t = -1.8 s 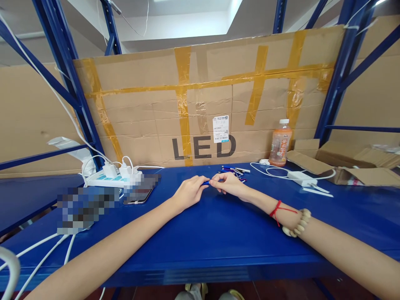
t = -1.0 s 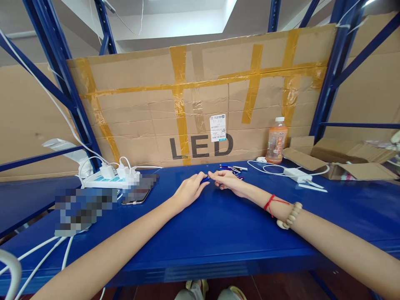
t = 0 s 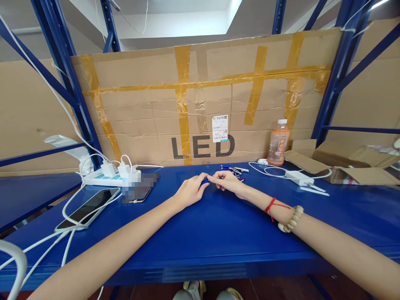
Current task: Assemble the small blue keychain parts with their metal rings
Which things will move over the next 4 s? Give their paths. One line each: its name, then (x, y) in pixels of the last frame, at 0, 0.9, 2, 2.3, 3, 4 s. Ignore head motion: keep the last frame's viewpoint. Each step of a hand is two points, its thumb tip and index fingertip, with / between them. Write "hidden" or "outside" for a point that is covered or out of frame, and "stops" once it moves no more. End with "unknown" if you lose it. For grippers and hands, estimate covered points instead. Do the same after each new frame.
right hand: (207, 178)/(213, 183) (208, 176)/(211, 182) (209, 181)/(209, 180) (208, 181)/(210, 182) (207, 179)/(211, 182) (208, 178)/(207, 176)

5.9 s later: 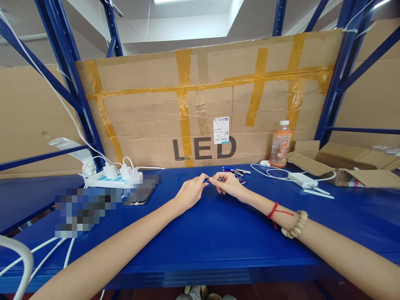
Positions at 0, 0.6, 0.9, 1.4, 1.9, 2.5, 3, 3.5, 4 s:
left hand: (207, 183)/(209, 181) (206, 182)/(210, 180) (206, 181)/(209, 178) (208, 183)/(210, 185) (208, 184)/(210, 187) (209, 186)/(211, 189) (208, 184)/(211, 183) (207, 184)/(212, 179) (206, 181)/(209, 181)
right hand: (208, 180)/(213, 185) (207, 180)/(212, 184) (208, 180)/(209, 178) (210, 182)/(211, 182) (211, 182)/(212, 181) (211, 187)/(212, 186) (207, 185)/(212, 186) (207, 182)/(213, 186) (209, 181)/(209, 177)

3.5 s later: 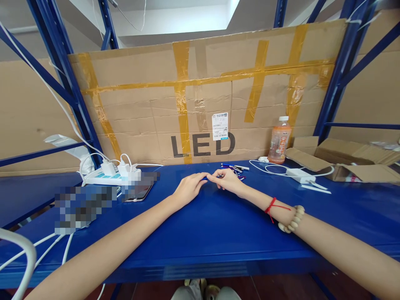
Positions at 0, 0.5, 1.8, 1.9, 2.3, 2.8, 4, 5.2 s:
left hand: (206, 181)/(211, 176) (204, 178)/(207, 177) (207, 184)/(207, 182) (207, 183)/(207, 183) (207, 181)/(206, 181) (207, 179)/(208, 170) (209, 182)/(209, 180) (209, 182)/(206, 177)
right hand: (206, 178)/(211, 182) (207, 177)/(207, 173) (208, 181)/(215, 184) (208, 181)/(215, 183) (207, 179)/(215, 184) (212, 168)/(215, 174) (221, 174)/(218, 174) (212, 170)/(209, 168)

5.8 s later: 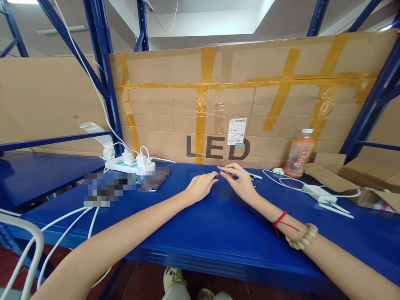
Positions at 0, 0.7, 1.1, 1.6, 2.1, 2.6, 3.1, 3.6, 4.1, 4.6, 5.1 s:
right hand: (222, 173)/(217, 168) (220, 180)/(221, 176) (221, 183)/(224, 181) (219, 183)/(222, 182) (219, 177)/(217, 176) (220, 183)/(221, 184) (219, 184)/(218, 183) (218, 180)/(220, 186) (220, 176)/(219, 178) (221, 181)/(222, 183) (218, 182)/(224, 188)

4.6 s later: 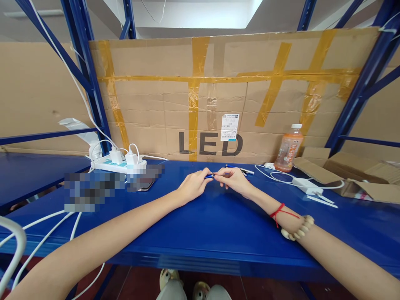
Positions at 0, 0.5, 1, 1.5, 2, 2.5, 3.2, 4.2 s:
right hand: (213, 178)/(215, 179) (211, 179)/(217, 184) (213, 175)/(211, 172) (215, 179)/(216, 178) (212, 179)/(219, 183) (211, 176)/(218, 182) (234, 168)/(235, 171) (228, 174)/(232, 176)

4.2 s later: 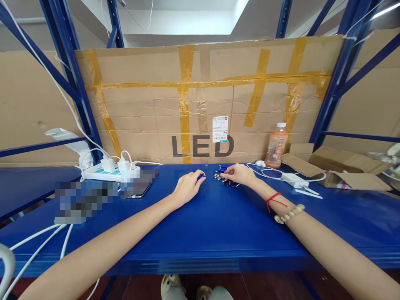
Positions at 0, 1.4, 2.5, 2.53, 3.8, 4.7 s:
right hand: (221, 174)/(226, 176) (208, 174)/(207, 173) (207, 181)/(212, 182) (207, 181)/(211, 182) (206, 176)/(205, 172) (205, 181)/(208, 184)

